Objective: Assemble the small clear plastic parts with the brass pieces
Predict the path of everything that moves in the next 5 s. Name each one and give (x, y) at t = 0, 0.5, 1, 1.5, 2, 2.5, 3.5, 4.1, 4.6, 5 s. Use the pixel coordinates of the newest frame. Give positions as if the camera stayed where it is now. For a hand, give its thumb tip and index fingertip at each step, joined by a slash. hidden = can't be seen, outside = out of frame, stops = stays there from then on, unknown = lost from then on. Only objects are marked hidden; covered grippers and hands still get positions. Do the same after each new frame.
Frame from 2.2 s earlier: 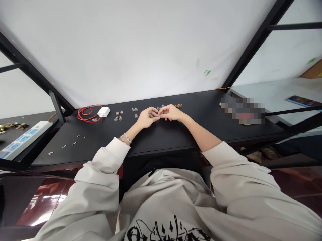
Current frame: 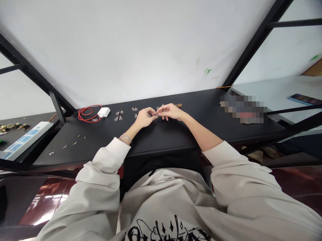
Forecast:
small clear plastic part: (121, 118) (121, 118) (121, 118) (121, 118) (121, 118) (121, 118) (140, 129) (157, 115) stops
small clear plastic part: (116, 118) (116, 118) hidden hidden hidden (117, 119) (136, 130) hidden hidden hidden
left hand: (158, 117)/(155, 115) (142, 108)/(141, 108) (135, 114)/(135, 114) (128, 110)/(127, 110) (120, 119)/(119, 116) (122, 118)/(120, 116) (143, 129)/(143, 125) (159, 114)/(157, 114) (157, 117)/(158, 112) (156, 119)/(157, 113)

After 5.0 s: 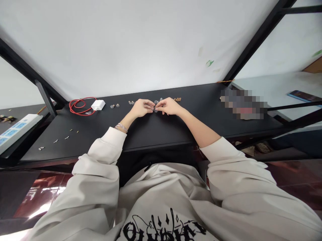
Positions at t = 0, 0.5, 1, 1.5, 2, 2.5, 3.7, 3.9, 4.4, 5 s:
right hand: (155, 110)/(155, 110) (156, 107)/(155, 109) (154, 110)/(154, 109) (155, 108)/(154, 108) (155, 109)/(154, 109) (156, 109)/(155, 109) (157, 104)/(158, 106) (162, 96)/(164, 98) (169, 96)/(171, 94) (170, 100)/(173, 99)

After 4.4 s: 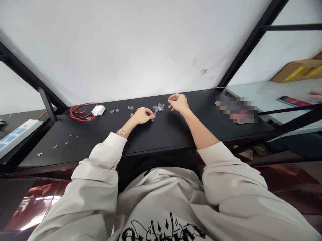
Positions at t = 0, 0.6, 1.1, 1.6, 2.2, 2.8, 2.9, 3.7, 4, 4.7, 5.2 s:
small clear plastic part: (152, 120) (152, 120) (152, 120) (152, 120) (150, 119) (152, 113) (152, 113) (152, 110) stops
left hand: (155, 117)/(154, 118) (155, 117)/(154, 118) (154, 117)/(154, 118) (154, 116)/(153, 117) (152, 114)/(150, 115) (154, 112)/(152, 112) (154, 112)/(152, 112) (155, 109)/(151, 109) (155, 109)/(151, 109) (155, 111)/(151, 111) (155, 112)/(153, 110)
right hand: (166, 101)/(169, 100) (168, 105)/(171, 104) (169, 107)/(171, 106) (178, 95)/(178, 98) (150, 121)/(153, 119) (151, 117)/(155, 116) (151, 116)/(155, 116) (155, 110)/(155, 114) (150, 112)/(153, 113) (171, 104)/(171, 105) (175, 108)/(175, 107)

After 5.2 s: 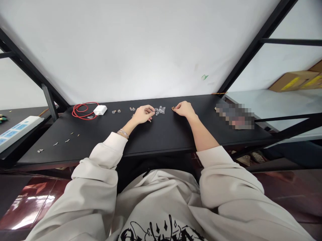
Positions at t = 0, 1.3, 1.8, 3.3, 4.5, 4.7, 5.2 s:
right hand: (175, 111)/(176, 110) (152, 115)/(154, 113) (152, 113)/(155, 112) (152, 113)/(155, 111) stops

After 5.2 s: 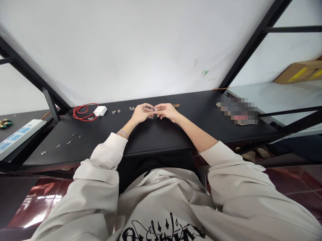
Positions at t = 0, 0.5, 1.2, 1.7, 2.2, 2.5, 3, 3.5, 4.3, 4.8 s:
right hand: (152, 113)/(153, 109) (152, 113)/(154, 109) (153, 114)/(154, 110) (152, 114)/(154, 109) (152, 113)/(154, 109) (153, 113)/(154, 109) (152, 112)/(154, 109) (152, 112)/(156, 110) (154, 108)/(157, 108) (161, 107)/(159, 102)

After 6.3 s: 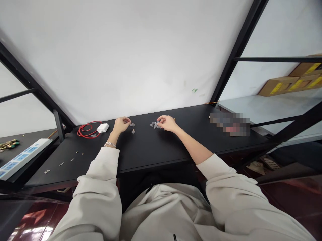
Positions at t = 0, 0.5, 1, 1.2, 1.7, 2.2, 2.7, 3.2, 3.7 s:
small clear plastic part: (133, 131) (133, 131) (133, 131) (133, 131) (135, 133) (139, 131) (141, 132) (144, 133) (144, 134)
small clear plastic part: (130, 123) (118, 121) (119, 124) hidden hidden hidden hidden hidden hidden
left hand: (130, 122)/(130, 122) (118, 120)/(118, 120) (119, 124)/(119, 123) (122, 124)/(121, 122) (135, 129)/(136, 125) (137, 133)/(140, 131) (136, 136)/(140, 133) (140, 136)/(140, 131) (144, 136)/(146, 133)
right hand: (158, 124)/(157, 122) (157, 124)/(157, 123) (157, 123)/(157, 123) (158, 123)/(157, 123) (157, 124)/(157, 124) (157, 124)/(157, 124) (157, 125)/(156, 124) (152, 131)/(152, 130) (152, 132)/(152, 131)

